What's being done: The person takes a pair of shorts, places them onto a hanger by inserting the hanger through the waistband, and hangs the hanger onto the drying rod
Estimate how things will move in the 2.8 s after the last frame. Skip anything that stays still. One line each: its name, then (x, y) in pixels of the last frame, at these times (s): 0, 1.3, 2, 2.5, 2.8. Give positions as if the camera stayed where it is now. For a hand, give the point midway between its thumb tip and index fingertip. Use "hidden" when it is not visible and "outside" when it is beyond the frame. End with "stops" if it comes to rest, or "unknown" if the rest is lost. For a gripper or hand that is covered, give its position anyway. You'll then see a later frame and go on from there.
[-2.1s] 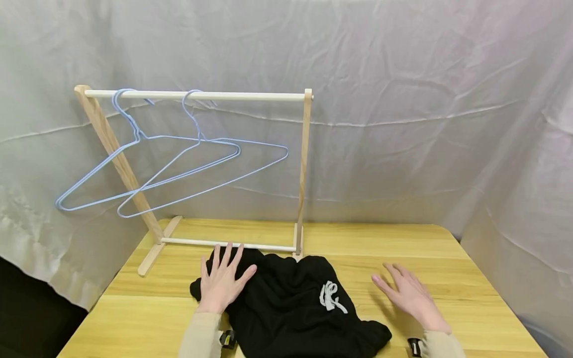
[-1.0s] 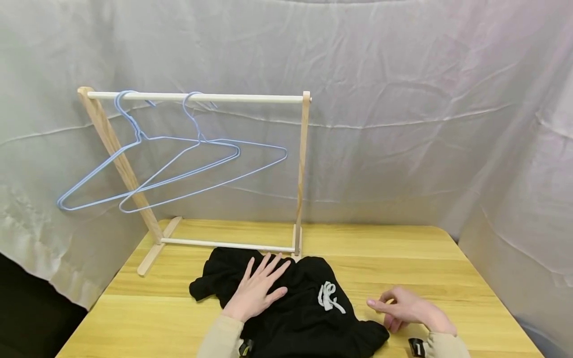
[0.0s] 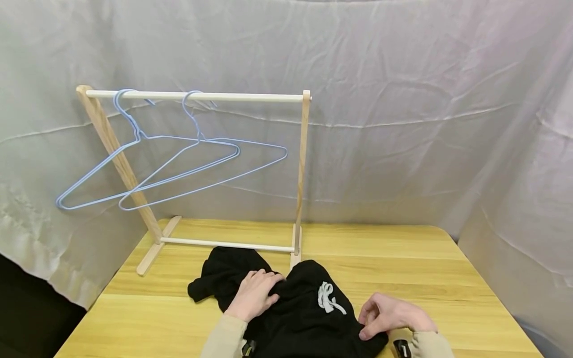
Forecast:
left hand: (284, 287) (267, 298) (277, 283) (284, 287) unknown
right hand: (363, 332) (359, 288) (373, 296) (369, 292) unknown

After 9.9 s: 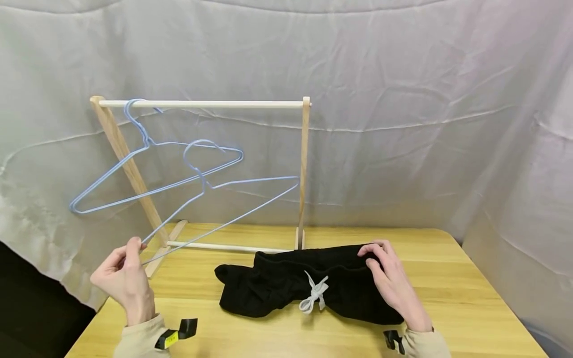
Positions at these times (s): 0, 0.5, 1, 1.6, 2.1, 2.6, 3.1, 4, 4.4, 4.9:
light blue wire hanger: (211, 207) (224, 230) (256, 242) (267, 245) (277, 248) (290, 245) (293, 244) (315, 250) (324, 254) (333, 257)
left hand: (138, 240) (145, 252) (181, 244) (194, 242) (205, 240) (218, 236) (228, 238) (250, 242) (261, 244) (270, 246)
right hand: (366, 256) (366, 257) (366, 255) (365, 254) (363, 256) (362, 247) stops

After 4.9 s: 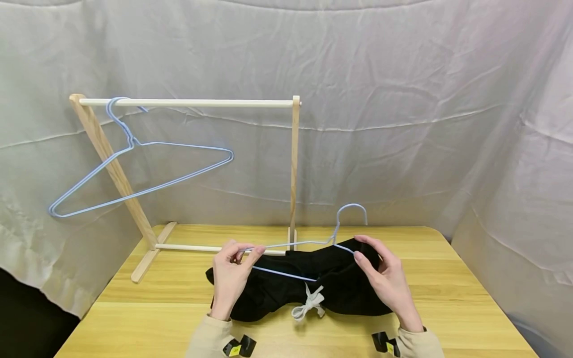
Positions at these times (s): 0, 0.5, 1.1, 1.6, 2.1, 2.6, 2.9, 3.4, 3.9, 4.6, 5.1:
light blue wire hanger: (327, 260) (335, 263) (345, 268) (356, 266) (357, 266) (360, 266) (360, 266) (360, 266) (360, 267) (355, 273) (345, 276)
left hand: (263, 249) (272, 252) (278, 248) (295, 262) (290, 273) (273, 281) (264, 281) (259, 266) (253, 252) (254, 253) (263, 261)
right hand: (357, 246) (356, 247) (352, 253) (366, 248) (366, 248) (369, 248) (370, 249) (369, 251) (367, 252) (358, 261) (344, 265)

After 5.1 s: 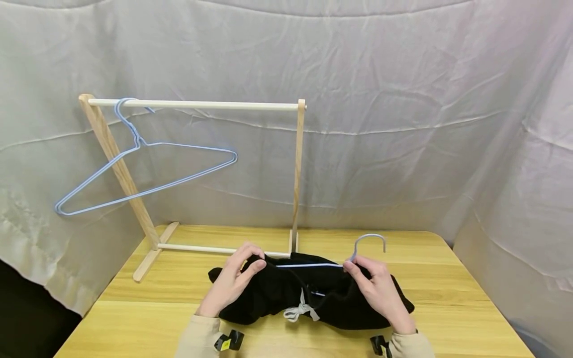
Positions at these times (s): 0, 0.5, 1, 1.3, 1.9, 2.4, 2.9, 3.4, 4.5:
light blue wire hanger: (347, 278) (339, 277) (333, 278) (331, 278) (322, 274) (315, 269) (310, 267) (305, 264) hidden
left hand: (266, 262) (275, 266) (290, 271) (298, 271) (292, 266) (283, 261) (276, 260) (271, 257) unknown
right hand: (347, 268) (339, 267) (332, 269) (330, 269) (337, 263) (344, 260) (347, 259) (350, 257) unknown

